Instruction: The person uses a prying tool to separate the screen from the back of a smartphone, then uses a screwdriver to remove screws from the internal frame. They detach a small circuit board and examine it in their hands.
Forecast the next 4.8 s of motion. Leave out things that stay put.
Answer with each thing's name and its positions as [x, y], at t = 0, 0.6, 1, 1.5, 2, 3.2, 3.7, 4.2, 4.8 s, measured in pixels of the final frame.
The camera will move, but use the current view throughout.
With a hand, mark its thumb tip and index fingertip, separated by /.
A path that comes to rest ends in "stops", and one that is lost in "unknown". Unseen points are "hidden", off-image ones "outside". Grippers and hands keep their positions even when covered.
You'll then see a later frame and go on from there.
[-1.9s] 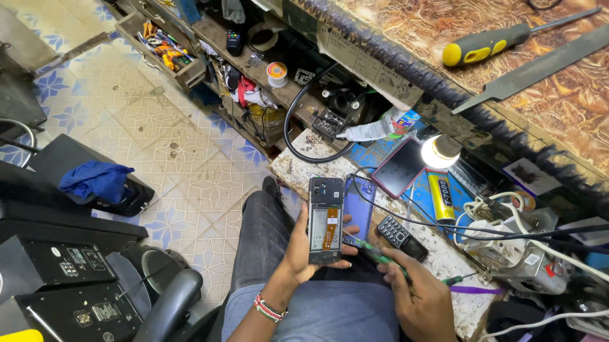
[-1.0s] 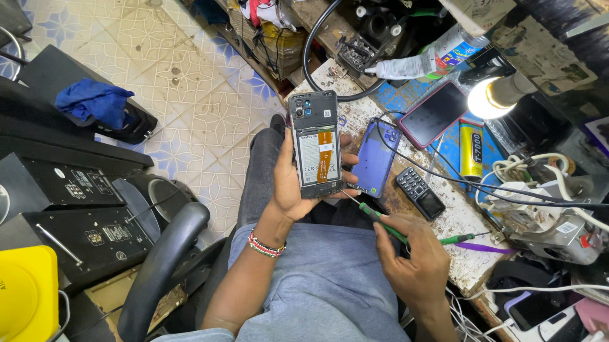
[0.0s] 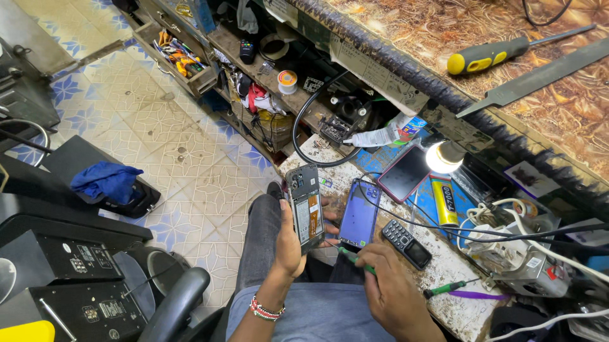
opened smartphone with exposed battery: [306, 208] [310, 210] [311, 211] [313, 207] [325, 200] [333, 211] [327, 209] [319, 209] [317, 208]
green-handled screwdriver: [358, 259] [361, 258] [364, 259] [373, 258] [399, 254] [360, 275] [350, 275] [344, 273] [350, 272]
small black speaker cover: [313, 243] [316, 245] [318, 246] [322, 242] [333, 236] [334, 248] [328, 245] [322, 246] [321, 245]
left hand: [282, 202]/[328, 202] [285, 203]/[331, 201] [288, 204]/[333, 201] [290, 202]/[335, 198] [302, 194]/[348, 195] [312, 199]/[357, 208] [310, 200]/[345, 204] [301, 201]/[340, 204] [297, 200]/[338, 203]
right hand: [368, 272]/[358, 264] [368, 267]/[364, 255] [371, 266]/[368, 255] [375, 262]/[374, 252] [399, 255]/[401, 247] [364, 279]/[364, 271] [346, 284]/[360, 276] [355, 284]/[350, 273] [353, 282]/[353, 271]

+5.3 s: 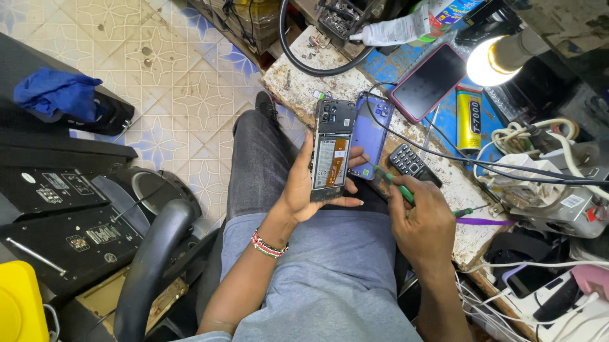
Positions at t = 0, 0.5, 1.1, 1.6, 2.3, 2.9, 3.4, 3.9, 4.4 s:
opened smartphone with exposed battery: [331, 150] [299, 146] [278, 154] [286, 158] [293, 155] [292, 156] [300, 160] [293, 160] [294, 160]
green-handled screwdriver: [398, 185] [453, 188] [452, 154] stops
small black speaker cover: [326, 194] [302, 191] [285, 198] [293, 202] [308, 207] stops
left hand: [308, 134]/[359, 149] [273, 132]/[333, 141] [252, 143]/[314, 150] [257, 147]/[320, 152] [260, 146]/[335, 148] [255, 152]/[336, 149] [261, 165]/[336, 155] [259, 152]/[333, 156] [259, 153]/[332, 152]
right hand: [394, 183]/[396, 177] [445, 210]/[458, 186] [422, 191]/[434, 174] [394, 204]/[409, 188] [347, 216]/[350, 212] [342, 216]/[344, 212] [336, 211]/[339, 208] [342, 213]/[340, 213] [346, 211]/[343, 208]

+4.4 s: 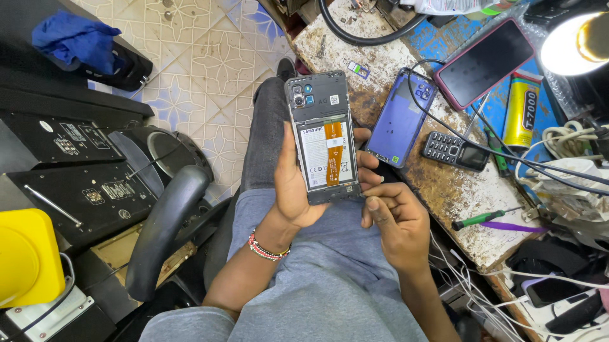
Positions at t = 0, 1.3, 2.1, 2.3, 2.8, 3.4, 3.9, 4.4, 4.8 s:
opened smartphone with exposed battery: [324, 138] [333, 144] [342, 145] [342, 145] [340, 145] [339, 144] [335, 147] [337, 149] [333, 143]
small black speaker cover: [334, 195] [333, 193] [333, 199] [333, 199] [337, 198] [409, 154] [400, 146] stops
left hand: [285, 126]/[367, 133] [302, 123]/[373, 142] [312, 126]/[379, 148] [310, 126]/[378, 147] [308, 126]/[376, 147] [304, 125]/[379, 146] [298, 130]/[381, 148] [299, 131]/[382, 152] [299, 129]/[364, 140]
right hand: [372, 200]/[369, 195] [357, 201]/[360, 181] [349, 208]/[363, 195] [348, 209]/[362, 194] [364, 194]/[365, 188] [424, 171]/[419, 176] [423, 171]/[417, 164] [446, 183]/[443, 166] [452, 187]/[463, 174]

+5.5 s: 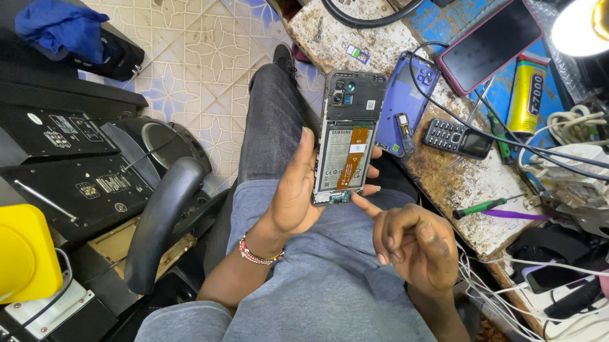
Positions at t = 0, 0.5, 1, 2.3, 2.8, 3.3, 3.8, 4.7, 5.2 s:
opened smartphone with exposed battery: [347, 139] [353, 143] [358, 139] [358, 134] [352, 142] [349, 143] [353, 144] [346, 135] [372, 150]
small green circuit board: [339, 198] [336, 201] [352, 197] [362, 195] [360, 197] [358, 197] [360, 200] [343, 200] [404, 190]
left hand: [306, 134]/[372, 140] [320, 142]/[368, 147] [355, 207]/[364, 127] [356, 204]/[367, 134] [352, 203]/[364, 138] [350, 203]/[362, 138] [350, 208]/[364, 140] [349, 162]/[358, 130] [372, 149]/[369, 126]
right hand: [423, 226]/[394, 248] [429, 196]/[401, 226] [447, 190]/[412, 218] [424, 216]/[405, 222] [370, 188]/[370, 180] [367, 190]/[365, 181] [370, 188]/[370, 180] [351, 208]/[350, 196] [416, 187]/[403, 183]

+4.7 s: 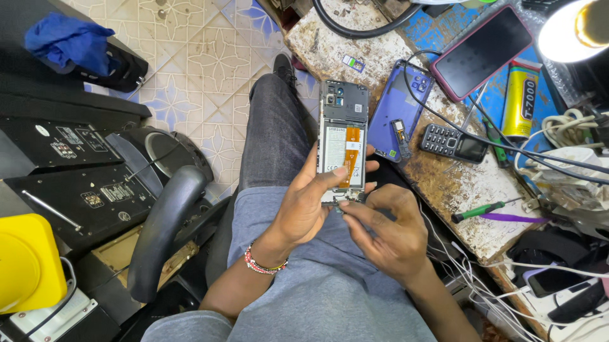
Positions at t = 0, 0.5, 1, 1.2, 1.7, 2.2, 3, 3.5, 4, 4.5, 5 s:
opened smartphone with exposed battery: [343, 143] [370, 156] [368, 114] [381, 114] [391, 119] [395, 104] [390, 85] stops
purple phone back cover: [400, 110] [400, 110] [400, 110] [400, 110] [400, 110] [417, 97] [421, 67] stops
small green circuit board: [341, 206] [401, 195] [415, 175] [416, 175] [412, 169] [412, 149] [411, 148] [399, 156] [399, 159] [398, 161] [399, 167]
left hand: [345, 168]/[353, 138] [368, 155]/[365, 134] [367, 113]/[359, 92] [376, 114]/[369, 89] [390, 118]/[384, 92] [383, 110]/[370, 79] [369, 128]/[366, 109] [399, 166]/[396, 142] [400, 168]/[396, 145] [398, 171]/[395, 147] [396, 172]/[398, 148]
right hand: [349, 214]/[347, 202] [412, 193]/[399, 189] [424, 168]/[416, 164] [428, 166]/[416, 163] [422, 161]/[411, 158] [421, 143]/[408, 140] [423, 141]/[413, 136] [411, 156]/[406, 147] [413, 157]/[407, 150] [410, 160]/[406, 151] [408, 163]/[405, 156]

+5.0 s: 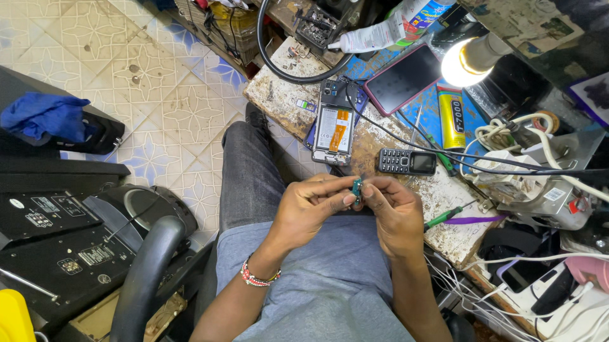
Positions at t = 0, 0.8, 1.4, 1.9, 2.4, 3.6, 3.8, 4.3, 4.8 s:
small green circuit board: [358, 190] [356, 193] [354, 195] [349, 195] [342, 191] [340, 136] [348, 193] [355, 208] [349, 207]
left hand: [354, 195]/[352, 174] [353, 197]/[354, 182] [350, 194]/[353, 182] [348, 194]/[349, 186] [341, 188]/[343, 186] [340, 145]/[340, 137] [346, 195]/[349, 181] [350, 213]/[353, 201] [345, 214]/[348, 202]
right hand: [365, 186]/[362, 179] [364, 193]/[363, 190] [366, 191]/[362, 191] [367, 193]/[360, 194] [348, 193]/[349, 185] [385, 186]/[382, 181] [373, 193]/[371, 188] [365, 204]/[366, 200] [361, 209]/[356, 204]

